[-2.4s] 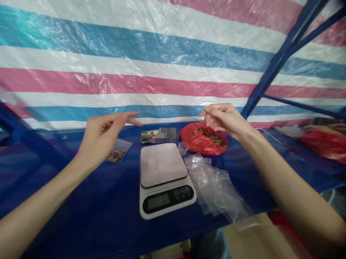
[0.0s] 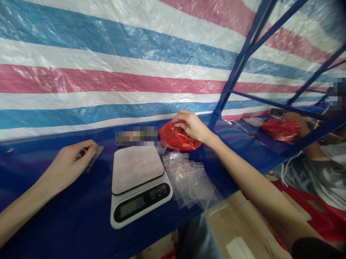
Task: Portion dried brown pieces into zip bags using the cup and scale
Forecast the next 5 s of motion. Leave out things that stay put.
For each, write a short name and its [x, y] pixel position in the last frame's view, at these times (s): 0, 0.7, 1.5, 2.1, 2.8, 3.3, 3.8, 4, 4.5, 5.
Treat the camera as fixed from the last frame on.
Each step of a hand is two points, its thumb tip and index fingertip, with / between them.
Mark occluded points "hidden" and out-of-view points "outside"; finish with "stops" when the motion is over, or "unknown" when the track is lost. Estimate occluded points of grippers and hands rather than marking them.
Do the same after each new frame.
left hand: [101, 148]/[96, 157] [102, 149]/[98, 157] [102, 149]/[97, 159] [102, 150]/[97, 160] [102, 150]/[98, 160] [102, 151]/[99, 160] [103, 150]/[99, 159] [103, 150]/[99, 160] [103, 149]/[105, 153] [104, 145]/[108, 148]
right hand: [176, 123]/[173, 127] [152, 132]/[149, 140] [160, 138]/[156, 140] [159, 146]/[157, 148] [169, 148]/[169, 151] [164, 156]/[169, 154] [169, 149]/[171, 154] [167, 142]/[167, 145] [158, 136]/[151, 139] [167, 144]/[164, 152]

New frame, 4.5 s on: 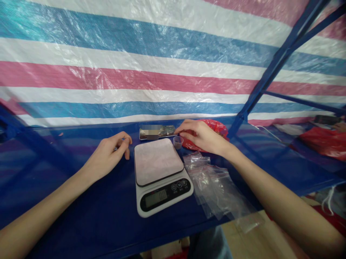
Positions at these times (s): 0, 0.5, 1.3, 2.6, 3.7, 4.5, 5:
left hand: [131, 141]/[131, 145] [132, 137]/[134, 141] [129, 136]/[132, 139] [126, 135]/[127, 137] stops
right hand: [181, 134]/[174, 136] [190, 144]/[186, 151] [189, 133]/[180, 137] [204, 130]/[200, 130] [202, 130]/[198, 133] [198, 135]/[189, 131] [199, 134]/[193, 137]

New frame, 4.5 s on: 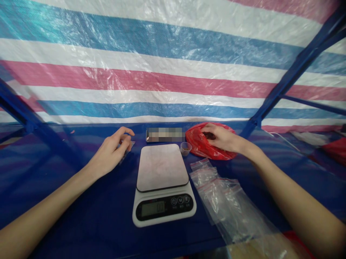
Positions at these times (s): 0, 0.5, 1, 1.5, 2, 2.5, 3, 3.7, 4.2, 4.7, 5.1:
portion of dried brown pieces: hidden hidden hidden hidden hidden [210, 128] [211, 124] [193, 140] [187, 147] [184, 147] [183, 148]
left hand: [132, 138]/[134, 137] [132, 137]/[134, 136] [133, 138]/[134, 137] [133, 139]/[136, 138] [134, 140]/[137, 139] [135, 140]/[137, 139] [135, 140]/[137, 139] [136, 141]/[138, 140] stops
right hand: [206, 139]/[197, 135] [208, 139]/[201, 142] [206, 136]/[201, 140] [208, 141]/[197, 141] [206, 140]/[200, 142] [210, 129]/[205, 130] [211, 126]/[207, 127] [191, 142]/[189, 144] [186, 147]/[183, 150] [186, 145]/[178, 148] [185, 146]/[179, 146]

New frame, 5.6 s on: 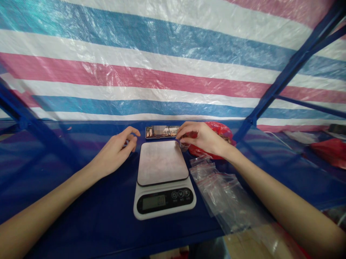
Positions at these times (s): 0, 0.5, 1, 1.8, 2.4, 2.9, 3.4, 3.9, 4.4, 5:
right hand: [180, 140]/[176, 141] [183, 136]/[180, 139] [182, 136]/[176, 137] [184, 139]/[183, 142] [185, 135]/[176, 140] [181, 138]/[179, 141] [204, 130]/[201, 132] [211, 134]/[206, 136] [215, 128]/[212, 129] [184, 143]/[182, 144]

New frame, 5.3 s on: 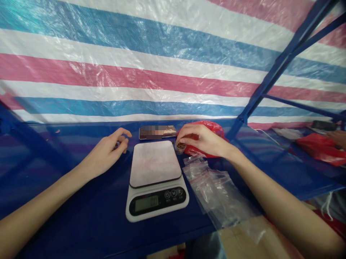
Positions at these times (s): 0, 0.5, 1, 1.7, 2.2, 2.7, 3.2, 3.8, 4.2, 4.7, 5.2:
small clear plastic cup: [181, 147] [181, 147] [181, 147] [181, 147] [181, 147] [181, 147] [181, 147] [181, 147] [161, 153] stops
portion of dried brown pieces: [181, 146] [181, 146] [181, 146] [181, 146] [181, 146] [181, 146] [181, 146] [181, 146] [161, 148] stops
left hand: [130, 140]/[131, 138] [130, 140]/[131, 138] [130, 139]/[131, 138] [129, 139]/[130, 138] [129, 139]/[130, 137] [128, 140]/[131, 137] [126, 139]/[130, 136] [126, 139]/[129, 136] [125, 138]/[128, 135] [125, 137]/[128, 134] [123, 138]/[127, 132]
right hand: [180, 140]/[178, 144] [181, 136]/[176, 138] [179, 135]/[177, 136] [180, 143]/[174, 143] [182, 151]/[174, 138] unknown

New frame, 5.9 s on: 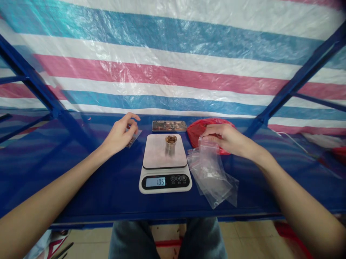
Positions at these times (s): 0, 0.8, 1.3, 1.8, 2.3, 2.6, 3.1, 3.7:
small clear zip bag: hidden hidden [224, 166] [185, 93] [172, 84] [175, 86] [171, 89] [165, 93]
left hand: [137, 125]/[140, 121] [140, 121]/[143, 120] [138, 119]/[141, 119] [186, 96]/[185, 96] [184, 78]/[172, 83] [175, 91]/[182, 93] [173, 97]/[175, 95] [166, 98]/[169, 97]
right hand: [203, 138]/[202, 142] [217, 165]/[219, 155] [217, 155]/[217, 158] [185, 82]/[189, 84] [180, 69]/[183, 70] [179, 80]/[178, 82] [171, 93]/[166, 93] [167, 100]/[163, 100]

